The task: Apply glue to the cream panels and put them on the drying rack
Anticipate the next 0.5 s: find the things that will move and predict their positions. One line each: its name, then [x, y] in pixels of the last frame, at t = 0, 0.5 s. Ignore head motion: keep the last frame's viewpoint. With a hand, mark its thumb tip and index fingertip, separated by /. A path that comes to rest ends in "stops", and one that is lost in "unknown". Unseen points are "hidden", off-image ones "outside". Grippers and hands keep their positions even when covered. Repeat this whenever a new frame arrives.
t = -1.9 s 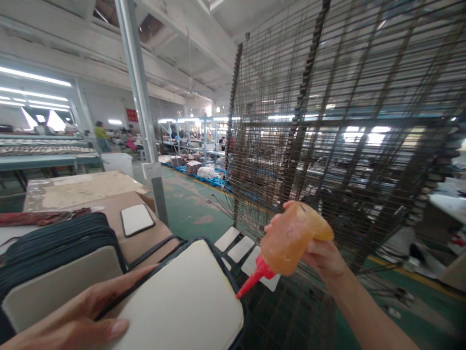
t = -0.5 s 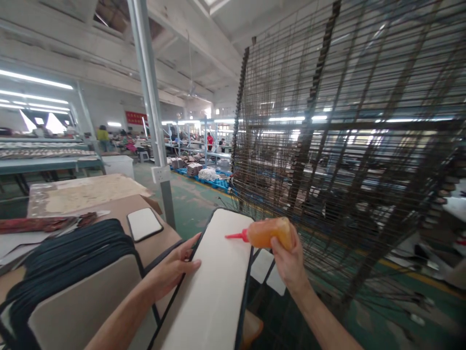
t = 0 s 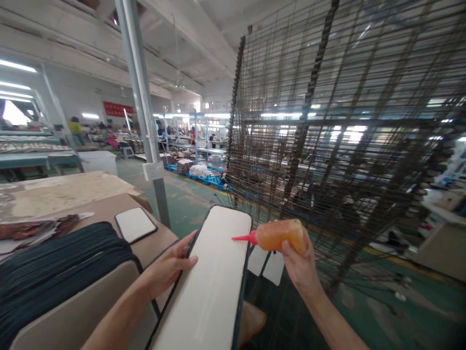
amber glue bottle with red nozzle: [277, 236] [261, 241]
right hand: [283, 246]/[291, 227] [262, 250]/[272, 227]

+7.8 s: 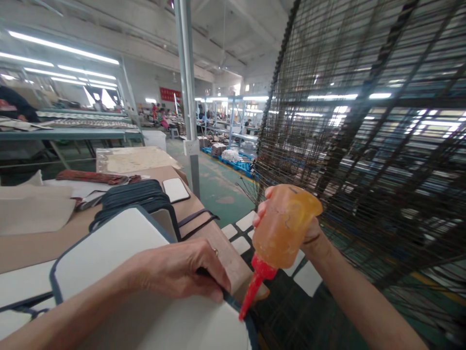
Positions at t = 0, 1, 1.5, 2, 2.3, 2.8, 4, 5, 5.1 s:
amber glue bottle with red nozzle: [284, 228] [299, 231] [300, 235] [297, 240] [298, 245] [299, 251] [304, 251] [285, 227] [284, 229]
cream panel with dark trim: [149, 301] [125, 312] [124, 311] [137, 313] [141, 317] [142, 322] [168, 285] [193, 275] [190, 276]
left hand: [227, 301]/[231, 315] [223, 289]/[214, 301] [206, 269]/[201, 279] [202, 253]/[196, 268] [203, 249]/[193, 263] [202, 247]/[195, 259] [183, 226]/[183, 226] [187, 230]/[182, 241] [187, 231]/[180, 242]
right hand: [303, 220]/[270, 193] [320, 234]/[292, 197] [312, 242]/[300, 202] [309, 247]/[298, 209] [307, 248]/[294, 213] [313, 255]/[298, 217] [315, 257]/[315, 225] [294, 229]/[295, 204] [292, 232]/[294, 207]

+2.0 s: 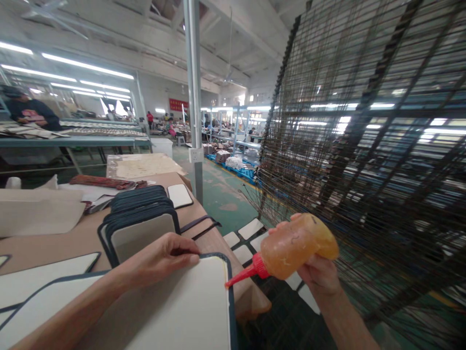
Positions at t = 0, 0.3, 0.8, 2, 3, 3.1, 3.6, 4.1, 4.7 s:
amber glue bottle with red nozzle: [295, 247] [296, 252] [298, 258] [302, 258] [284, 233] [283, 235] [279, 244] [284, 254] [293, 264]
cream panel with dark trim: [138, 313] [141, 317] [142, 322] [168, 289] [193, 279] [190, 281] [188, 284] [190, 284] [194, 277]
left hand: [202, 257]/[196, 272] [203, 253]/[193, 267] [202, 251]/[195, 263] [185, 230]/[185, 231] [189, 234]/[183, 245] [188, 235]/[181, 246] [191, 234]/[183, 241] [197, 224]/[189, 231] [205, 211]/[200, 216]
right hand: [306, 254]/[297, 216] [305, 255]/[293, 220] [310, 262]/[297, 224] [313, 264]/[314, 233] [292, 236]/[294, 211] [291, 239]/[293, 214] [289, 247]/[291, 221] [293, 258]/[296, 222] [305, 271]/[299, 230]

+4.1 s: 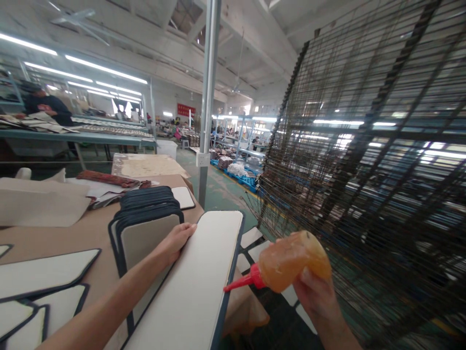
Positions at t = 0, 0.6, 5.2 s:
amber glue bottle with red nozzle: [291, 262] [300, 272] [389, 263]
cream panel with dark trim: [195, 287] [199, 280] [265, 289]
left hand: [204, 226]/[196, 233] [212, 215]/[207, 219] [261, 278]/[277, 266]
right hand: [301, 266]/[303, 231] [314, 279]/[307, 239] [413, 270]/[392, 241]

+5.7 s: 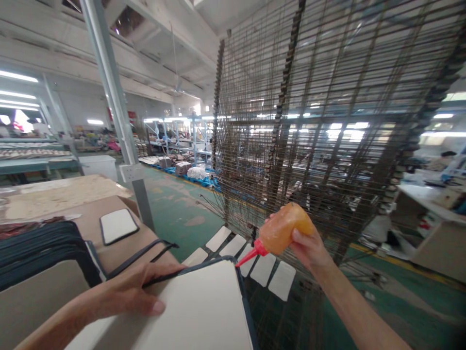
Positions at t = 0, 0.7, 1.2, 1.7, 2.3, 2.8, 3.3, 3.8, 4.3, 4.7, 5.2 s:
amber glue bottle with red nozzle: [284, 228] [287, 237] [288, 246] [291, 251] [292, 255] [294, 254] [291, 263] [274, 259] [250, 258] [238, 261] [233, 266]
cream panel with dark trim: [182, 318] [172, 326] [162, 334] [159, 331] [153, 329] [151, 319] [156, 304] [151, 301] [146, 298] [140, 296] [142, 295]
left hand: [159, 316]/[194, 274] [156, 314]/[195, 279] [154, 315]/[196, 280] [155, 308]/[194, 278] [152, 303]/[189, 274] [150, 291]/[181, 265] [154, 279]/[177, 256] unknown
right hand: [293, 231]/[287, 206] [299, 241]/[286, 215] [301, 250]/[285, 215] [303, 256]/[283, 218] [305, 260]/[284, 222] [304, 258]/[295, 224] [296, 263]/[306, 238] [276, 262]/[289, 244] [251, 259]/[265, 242] [239, 262]/[254, 245] [231, 268]/[247, 249]

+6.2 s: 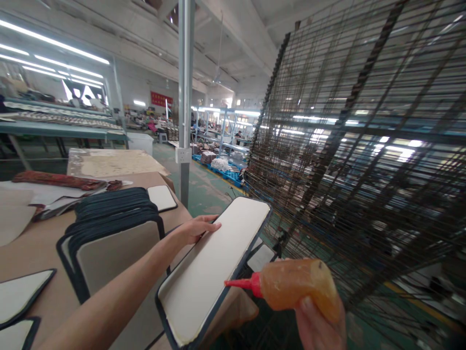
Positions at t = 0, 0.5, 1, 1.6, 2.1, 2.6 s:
amber glue bottle with red nozzle: [296, 285] [288, 298] [300, 260] [267, 280] [283, 246] [290, 241]
cream panel with dark trim: [215, 266] [216, 257] [216, 258] [217, 257] [219, 258] [229, 263]
left hand: [225, 228]/[228, 219] [225, 223]/[226, 214] [224, 223]/[217, 213] [220, 233]/[219, 215] [221, 237]/[231, 219] [233, 241]/[244, 225]
right hand: [300, 290]/[310, 260] [295, 304]/[300, 268] [307, 264]/[315, 243] [274, 291]/[282, 262] [281, 251]/[298, 237] [290, 249]/[307, 239]

